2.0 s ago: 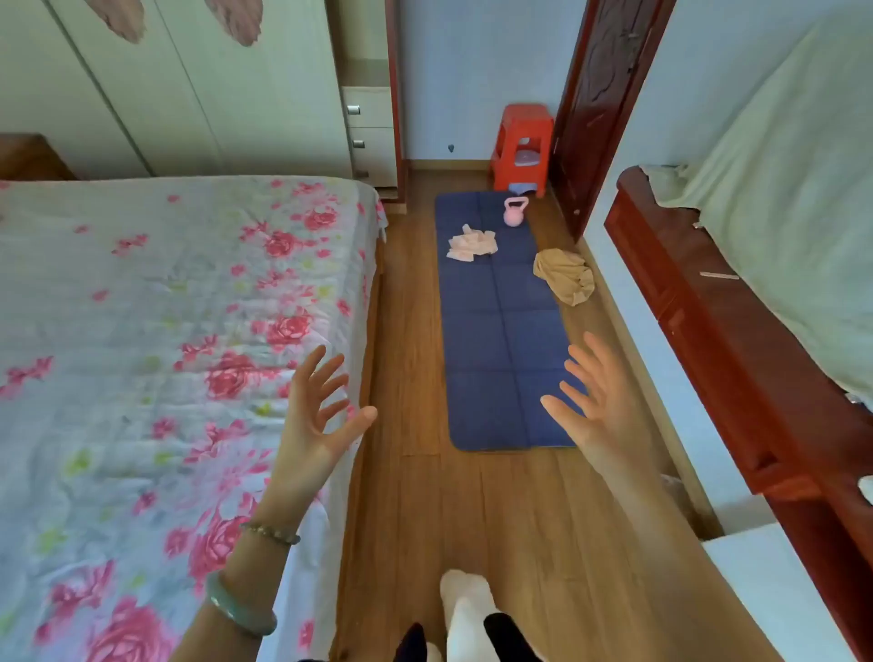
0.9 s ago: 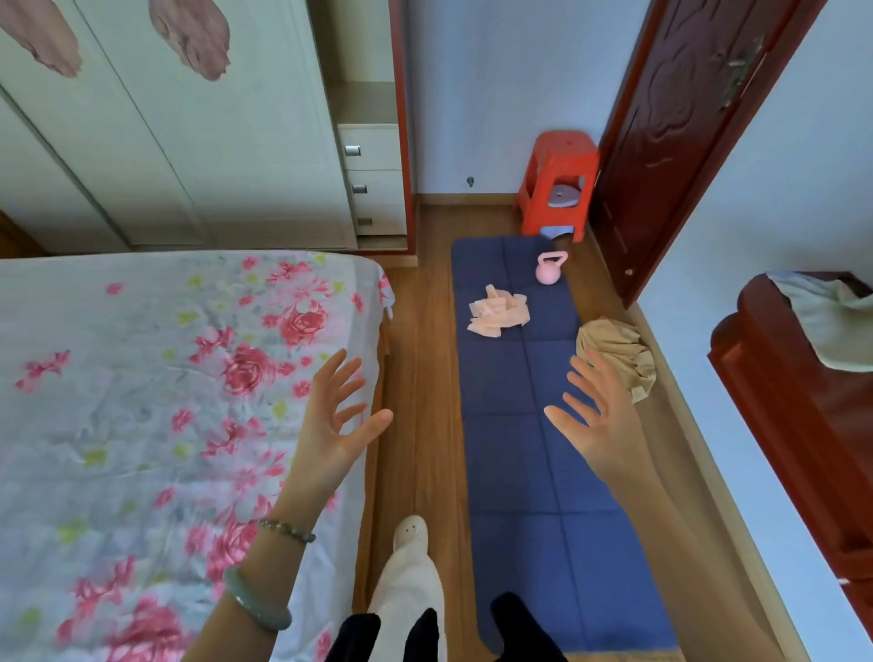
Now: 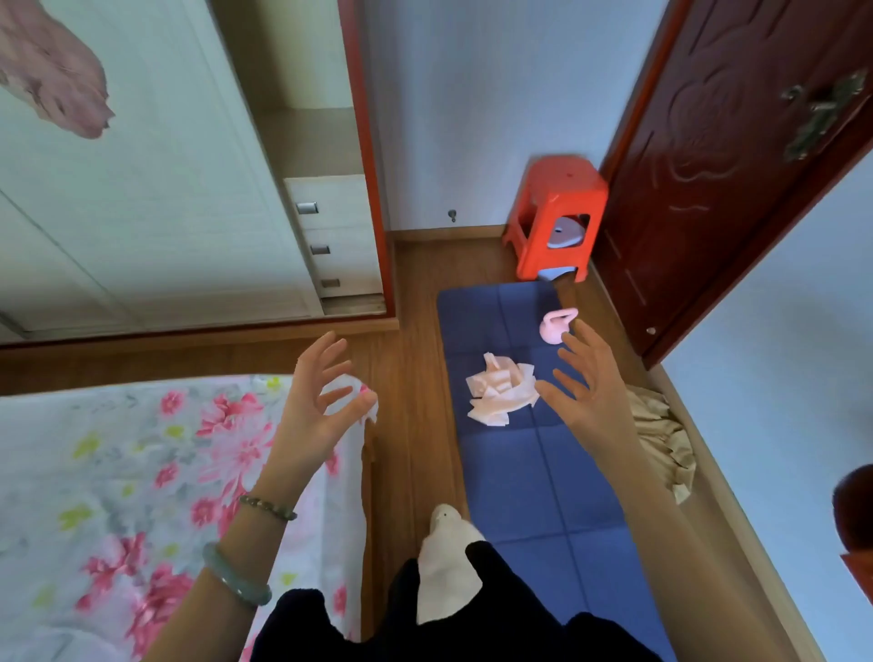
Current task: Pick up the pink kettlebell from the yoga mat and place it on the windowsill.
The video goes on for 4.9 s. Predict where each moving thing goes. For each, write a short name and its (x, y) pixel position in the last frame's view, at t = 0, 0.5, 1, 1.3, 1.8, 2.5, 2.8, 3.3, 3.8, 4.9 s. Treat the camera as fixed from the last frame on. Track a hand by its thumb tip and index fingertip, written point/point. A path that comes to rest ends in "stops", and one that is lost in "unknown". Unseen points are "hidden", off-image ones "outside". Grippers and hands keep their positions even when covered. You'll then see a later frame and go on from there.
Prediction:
pink kettlebell: (555, 326) (555, 326) (555, 326) (555, 326) (555, 326) (555, 326) (555, 326) (555, 326) (555, 324) (538, 320)
left hand: (379, 387)/(339, 331) (432, 227)/(406, 192) (445, 149)/(440, 128) (461, 123)/(465, 102) (498, 116)/(505, 93) (541, 149)/(560, 141) (547, 222)/(563, 211) (555, 293)/(567, 293) (567, 309)/(573, 316) (538, 301)/(542, 302)
right hand: (534, 384)/(569, 323) (535, 252)/(566, 215) (523, 184)/(558, 158) (520, 161)/(554, 133) (539, 153)/(578, 143) (566, 165)/(600, 164) (566, 230)/(594, 228) (555, 306)/(575, 303) (549, 310)/(557, 315) (547, 317)/(548, 313)

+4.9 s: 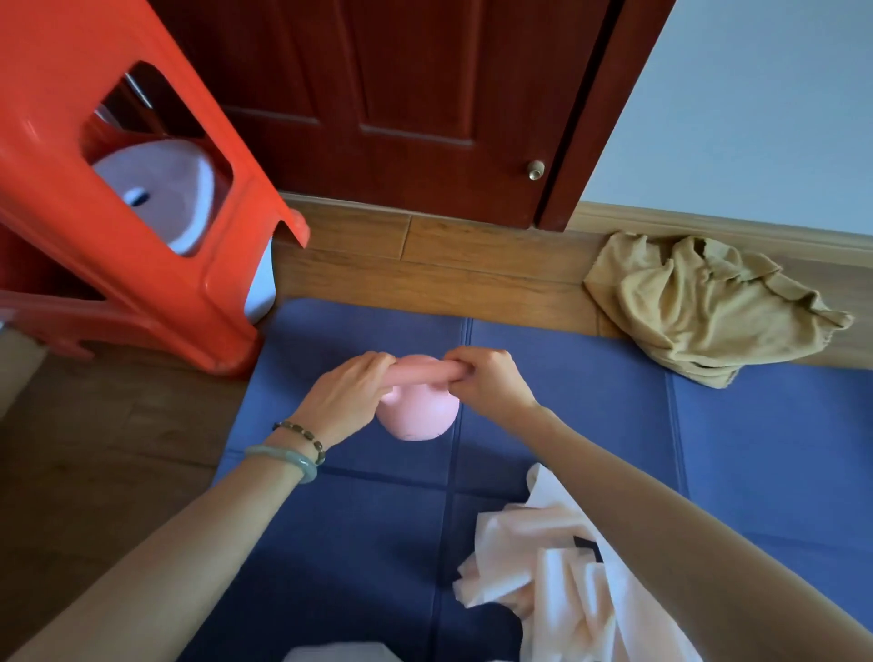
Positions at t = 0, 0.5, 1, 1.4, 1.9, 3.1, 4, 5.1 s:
pink kettlebell: (419, 399) (588, 413) hidden hidden hidden hidden hidden hidden

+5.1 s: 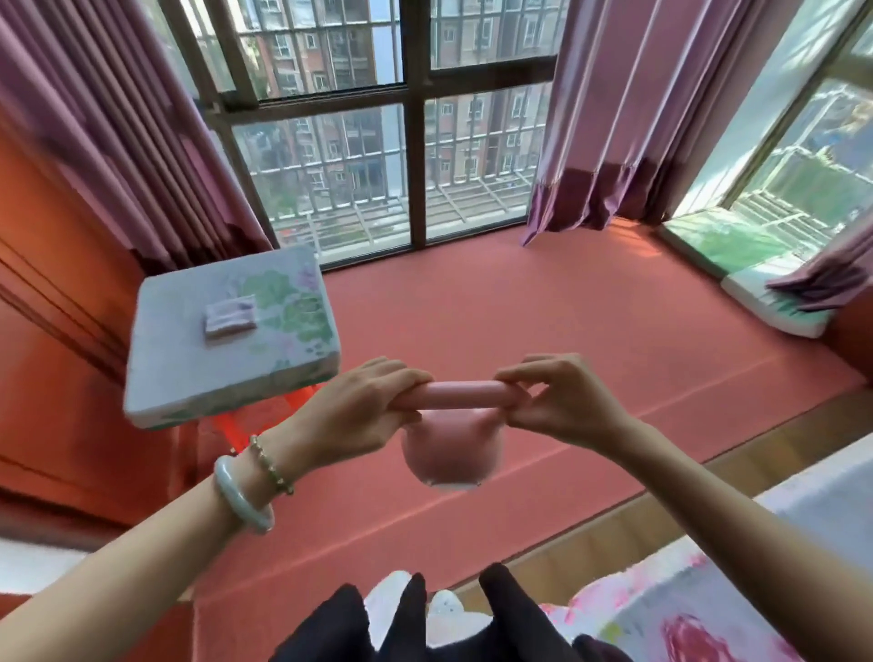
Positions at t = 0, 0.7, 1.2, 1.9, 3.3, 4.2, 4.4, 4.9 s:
pink kettlebell: (453, 434) (516, 196) (584, 142) (656, 83) (780, 54) (792, 121) (777, 152) (754, 198)
left hand: (420, 414)/(428, 380) (502, 184)/(514, 173) (573, 134)/(584, 127) (651, 76)/(658, 77) (769, 56)/(779, 55) (779, 122)/(787, 123) (766, 151)/(774, 152) (745, 195)/(751, 196)
right hand: (507, 414)/(492, 385) (551, 203)/(549, 182) (614, 148)/(611, 132) (677, 91)/(679, 79) (796, 62)/(797, 56) (801, 126)/(801, 126) (784, 157)/(786, 156) (762, 205)/(761, 205)

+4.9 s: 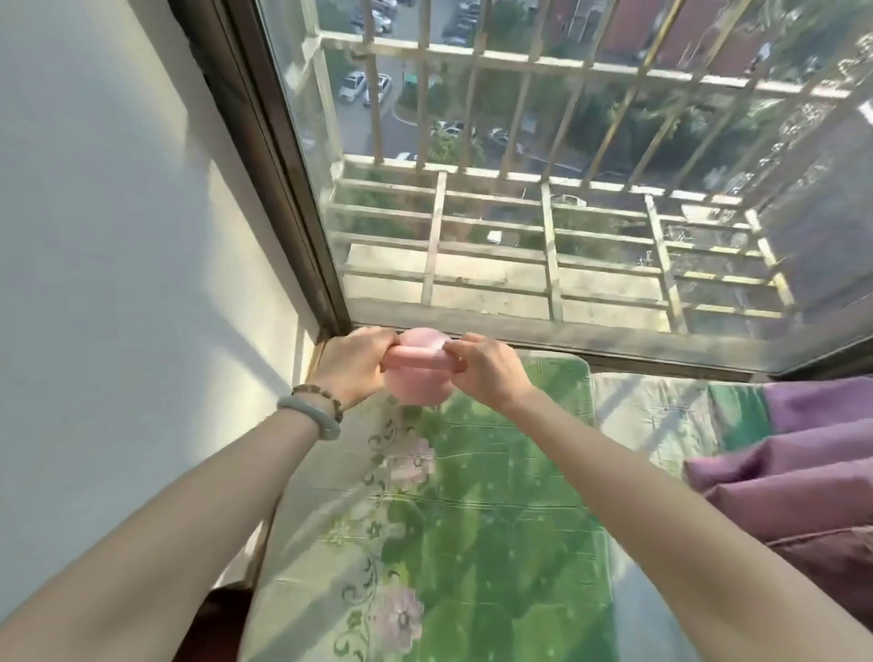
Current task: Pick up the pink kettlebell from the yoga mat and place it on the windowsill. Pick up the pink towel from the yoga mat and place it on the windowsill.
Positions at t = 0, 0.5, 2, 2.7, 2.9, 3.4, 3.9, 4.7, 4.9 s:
pink kettlebell: (420, 367) (420, 415) (409, 481) (409, 481) (409, 481) hidden hidden hidden hidden
left hand: (378, 359)/(397, 347) (377, 477)/(397, 461) unknown
right hand: (458, 369)/(451, 359) (456, 467)/(443, 458) unknown

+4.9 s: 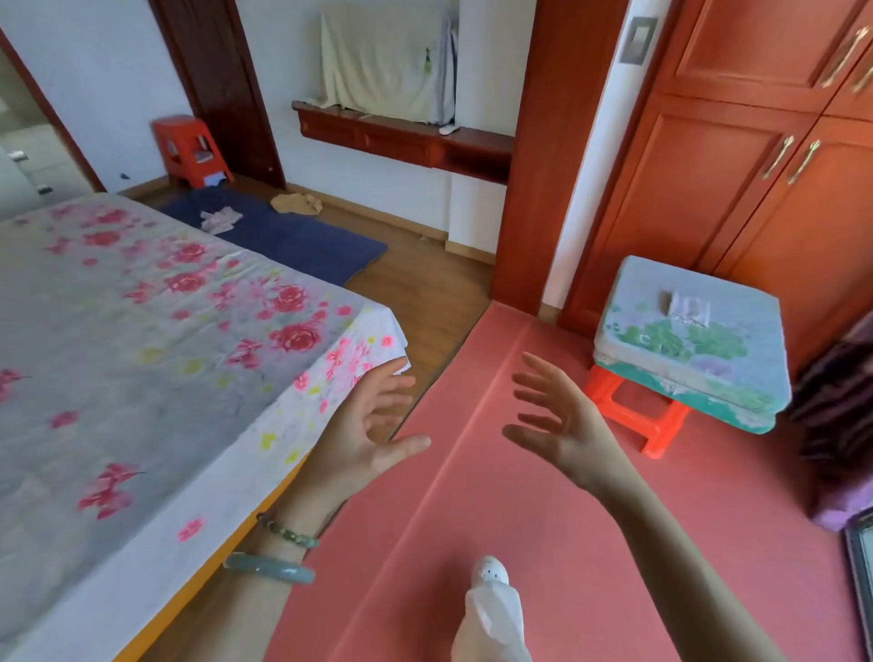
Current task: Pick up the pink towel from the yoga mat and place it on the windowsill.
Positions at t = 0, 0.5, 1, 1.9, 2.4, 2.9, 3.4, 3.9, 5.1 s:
left hand: (431, 438)/(409, 363) (512, 259)/(489, 227) (477, 189)/(456, 173) (425, 122)/(404, 109) (393, 107)/(370, 99) (321, 98)/(300, 90) (267, 92)/(246, 86) (224, 87)/(203, 79) (122, 73)/(107, 63)
right hand: (500, 433)/(522, 354) (551, 250)/(556, 205) (502, 190)/(504, 157) (436, 114)/(432, 92) (402, 101)/(392, 83) (334, 95)/(325, 78) (279, 91)/(270, 75) (237, 81)/(226, 69) (139, 70)/(133, 56)

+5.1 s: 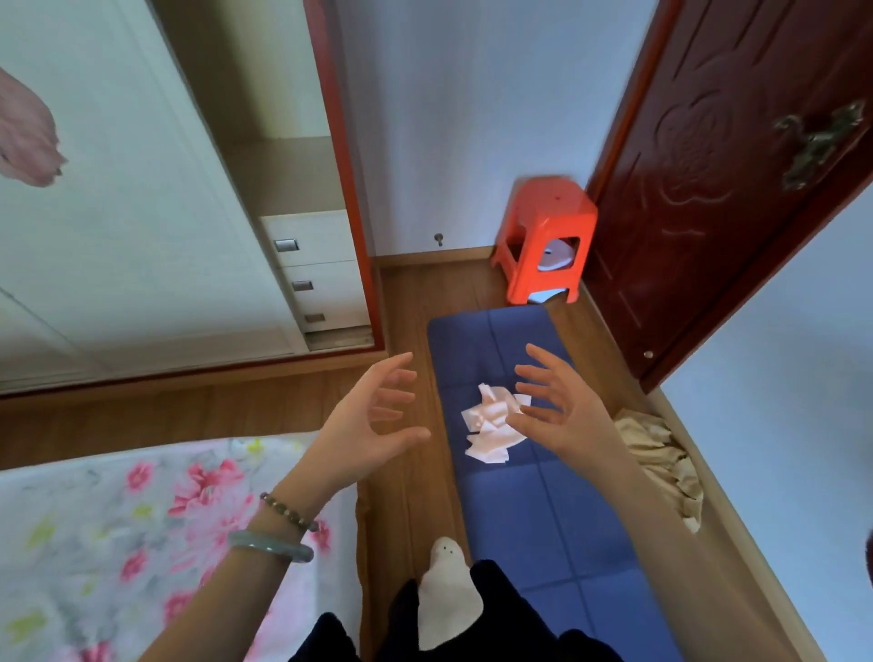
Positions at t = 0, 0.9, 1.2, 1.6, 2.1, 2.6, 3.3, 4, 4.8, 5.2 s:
pale pink towel: (494, 422) (494, 422) (494, 422) (494, 422) (494, 422) (501, 418) (520, 373) (595, 209) (606, 204) (634, 154)
left hand: (432, 428)/(414, 352) (511, 226)/(527, 191) (524, 215)/(547, 188) (528, 279)/(543, 266) (508, 366)/(520, 349) (494, 410)/(500, 400) (510, 343)/(512, 344) (624, 129)/(626, 135) (610, 237)/(681, 208) (582, 296)/(663, 271)
right hand: (507, 417)/(525, 346) (551, 243)/(585, 217) (557, 239)/(596, 221) (548, 304)/(577, 296) (525, 384)/(540, 379) (505, 409)/(528, 418) (535, 388)/(532, 389) (632, 251)/(635, 247) (761, 128)/(761, 138) (795, 45)/(789, 59)

